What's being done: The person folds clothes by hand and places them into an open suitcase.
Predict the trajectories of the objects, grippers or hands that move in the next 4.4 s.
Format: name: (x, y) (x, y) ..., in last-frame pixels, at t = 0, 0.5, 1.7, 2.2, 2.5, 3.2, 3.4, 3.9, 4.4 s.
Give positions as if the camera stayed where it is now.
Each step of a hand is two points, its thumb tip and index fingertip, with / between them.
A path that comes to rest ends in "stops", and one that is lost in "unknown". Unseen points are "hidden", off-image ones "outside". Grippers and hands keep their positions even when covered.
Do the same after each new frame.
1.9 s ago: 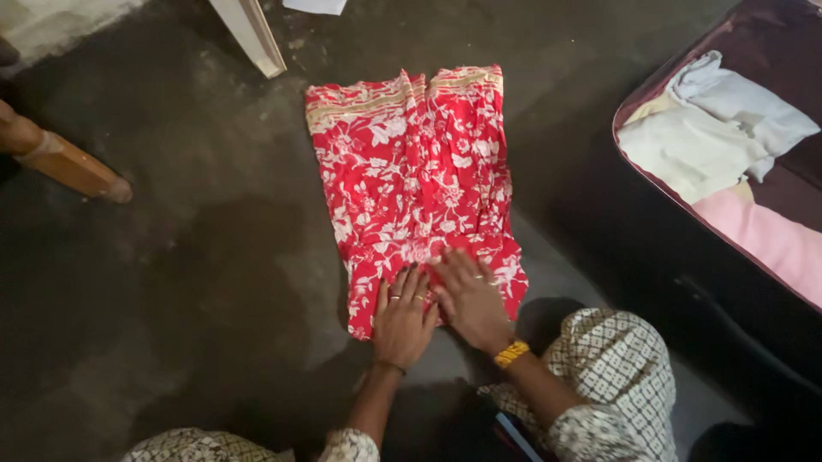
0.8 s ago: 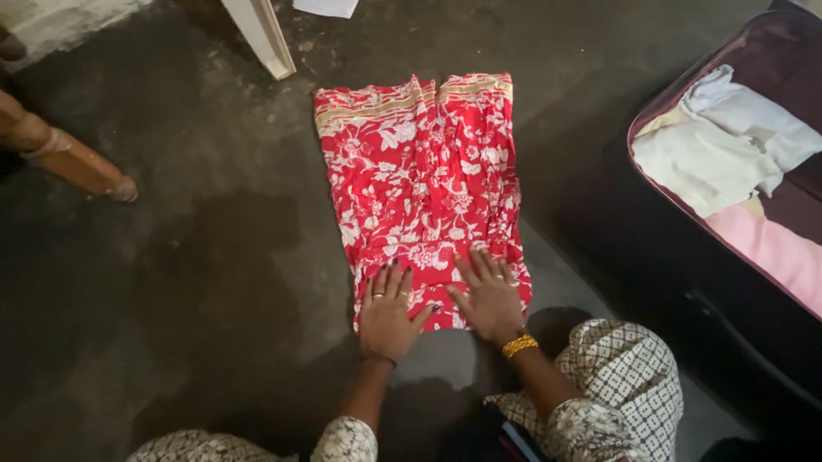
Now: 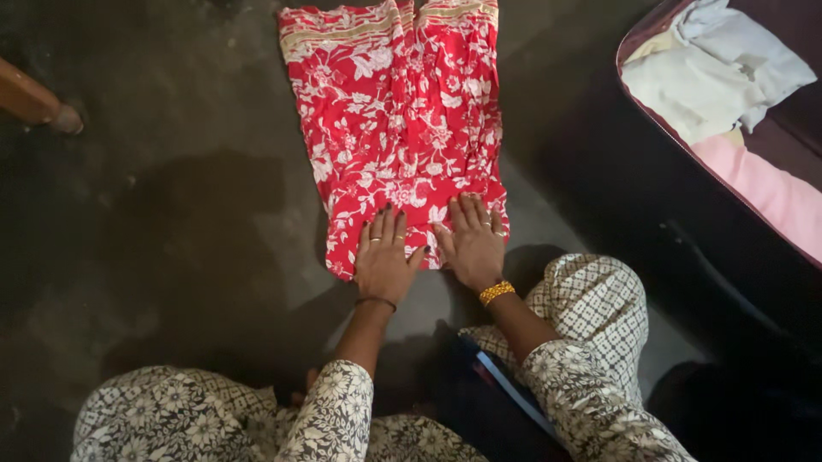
red floral garment with gold trim: (401, 139) (401, 139) (406, 184) (404, 185) (405, 177) (417, 205) (417, 191) (425, 182) (421, 192)
left hand: (423, 249)/(399, 213) (411, 251)/(385, 214) (400, 316)/(396, 301) (378, 331)/(365, 268) (351, 301)/(348, 271) (370, 263)/(373, 245) (340, 230)/(344, 228) (434, 241)/(423, 205) (388, 239)/(351, 216)
right hand: (438, 229)/(455, 199) (440, 232)/(460, 198) (437, 326)/(425, 297) (473, 313)/(466, 258) (476, 283)/(462, 243) (483, 253)/(470, 250) (501, 214)/(490, 211) (456, 222)/(456, 201) (474, 216)/(494, 190)

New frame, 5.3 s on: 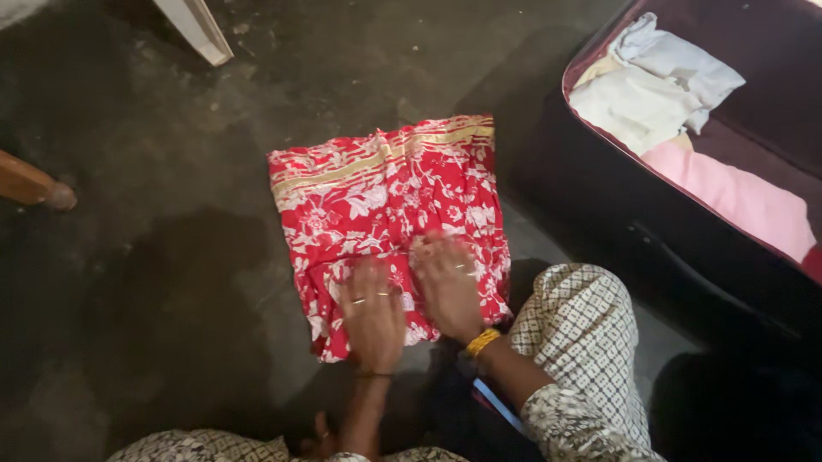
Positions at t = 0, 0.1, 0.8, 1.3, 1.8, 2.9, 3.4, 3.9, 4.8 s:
red floral garment with gold trim: (393, 237) (393, 237) (393, 237) (393, 237) (393, 237) (378, 230) (385, 230) (382, 240) (376, 226)
left hand: (392, 289)/(372, 260) (407, 294)/(392, 262) (385, 305)/(366, 275) (382, 311)/(362, 280) (353, 307)/(314, 279) (351, 338)/(357, 308) (406, 252)/(405, 229) (494, 209)/(502, 186) (410, 180)/(386, 141)
right hand: (421, 272)/(423, 241) (407, 291)/(402, 261) (397, 290)/(396, 254) (391, 294)/(388, 257) (420, 268)/(432, 231) (447, 298)/(415, 281) (460, 245)/(472, 224) (463, 241)/(478, 224) (433, 231)/(438, 206)

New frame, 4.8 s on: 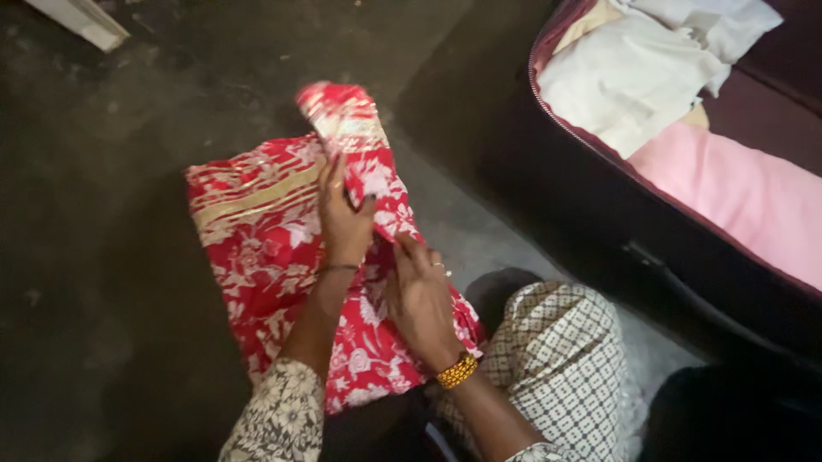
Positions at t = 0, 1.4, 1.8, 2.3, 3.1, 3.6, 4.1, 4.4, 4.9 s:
red floral garment with gold trim: (331, 257) (338, 267) (323, 298) stops
left hand: (374, 196)/(341, 150) (382, 237)/(367, 200) (360, 345)/(338, 303) (337, 379)/(310, 339) (322, 370)/(286, 340) (326, 363)/(284, 334) (346, 388)/(324, 352) (340, 381)/(314, 346) (304, 376)/(263, 350)
right hand: (396, 271)/(401, 239) (389, 290)/(394, 256) (388, 322)/(387, 294) (377, 354)/(380, 312) (383, 353)/(389, 307) (398, 330)/(422, 289) (363, 364)/(365, 321) (345, 382)/(340, 334) (409, 323)/(428, 279)

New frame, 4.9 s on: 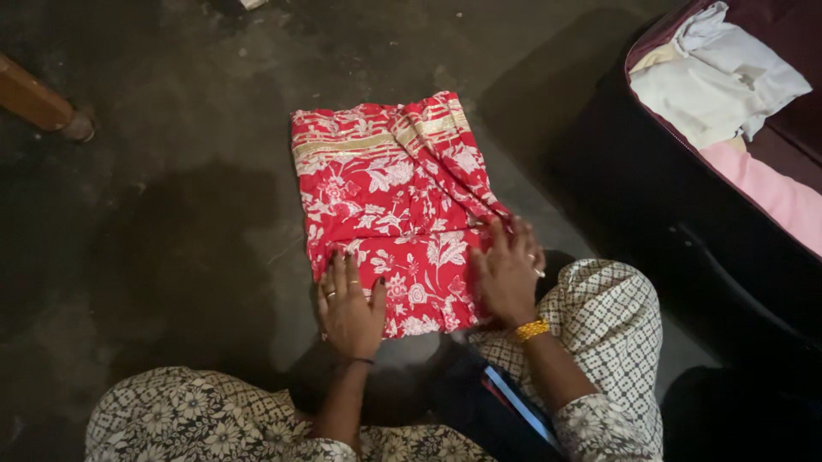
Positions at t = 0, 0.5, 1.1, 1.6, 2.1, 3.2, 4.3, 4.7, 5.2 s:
red floral garment with gold trim: (398, 218) (398, 218) (395, 226) (402, 220) (401, 211) (404, 226) (408, 227) (407, 224) (408, 232)
left hand: (382, 280)/(351, 253) (378, 279)/(338, 250) (329, 327)/(366, 276) (337, 308)/(361, 268) (350, 300)/(354, 264) (322, 261)/(302, 243) (415, 278)/(395, 240) (405, 301)/(402, 241) (354, 300)/(361, 261)
right hand: (474, 251)/(494, 219) (466, 269)/(486, 230) (510, 302)/(466, 254) (500, 272)/(470, 241) (508, 253)/(470, 241) (527, 204)/(505, 201) (433, 276)/(435, 232) (447, 290)/(434, 242) (464, 279)/(441, 251)

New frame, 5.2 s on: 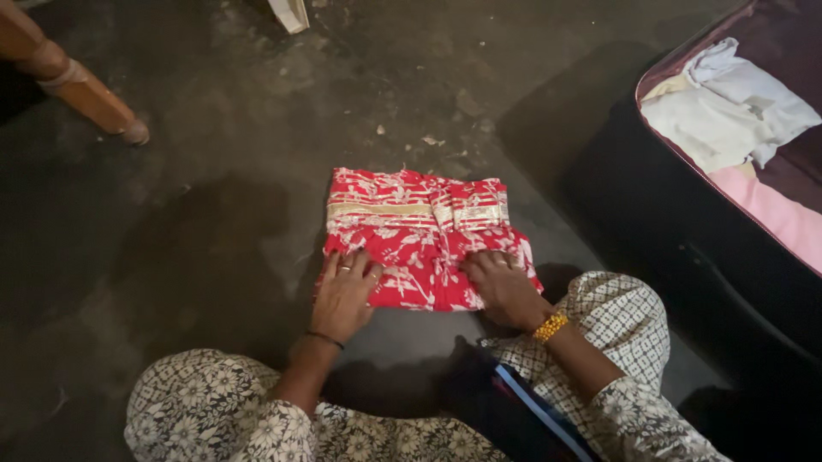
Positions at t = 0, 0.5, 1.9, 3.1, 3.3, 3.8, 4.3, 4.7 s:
left hand: (371, 305)/(379, 267) (355, 294)/(367, 255) (412, 280)/(408, 267) (424, 298)/(411, 267) (397, 280)/(372, 253) (414, 286)/(399, 255) (424, 292)/(403, 261) (400, 279)/(382, 250)
right hand: (478, 288)/(457, 260) (497, 289)/(475, 258) (453, 278)/(456, 257) (437, 310)/(441, 263) (450, 284)/(458, 250) (438, 288)/(447, 249) (438, 297)/(448, 256) (448, 290)/(455, 254)

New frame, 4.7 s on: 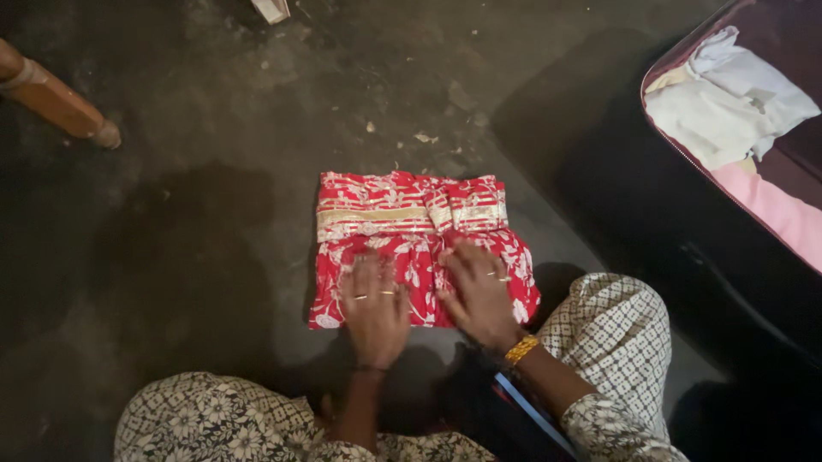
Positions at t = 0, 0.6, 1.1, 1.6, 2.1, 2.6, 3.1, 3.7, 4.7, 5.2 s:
red floral garment with gold trim: (419, 248) (419, 248) (412, 246) (410, 260) (409, 238) (415, 245) (417, 239) (417, 239) (420, 224) (491, 197)
left hand: (389, 282)/(369, 252) (385, 281)/(348, 256) (382, 330)/(382, 258) (350, 308)/(353, 276) (343, 213)/(339, 194) (348, 222)/(345, 205) (401, 231)/(388, 200) (403, 243)/(387, 207) (383, 264)/(383, 217) (426, 236)/(427, 198)
right hand: (440, 292)/(446, 254) (452, 269)/(468, 232) (450, 310)/(442, 255) (485, 306)/(476, 266) (473, 199)/(473, 186) (471, 201)/(480, 188) (416, 224)/(429, 198) (431, 234)/(441, 195) (480, 253)/(462, 214) (536, 246)/(537, 188)

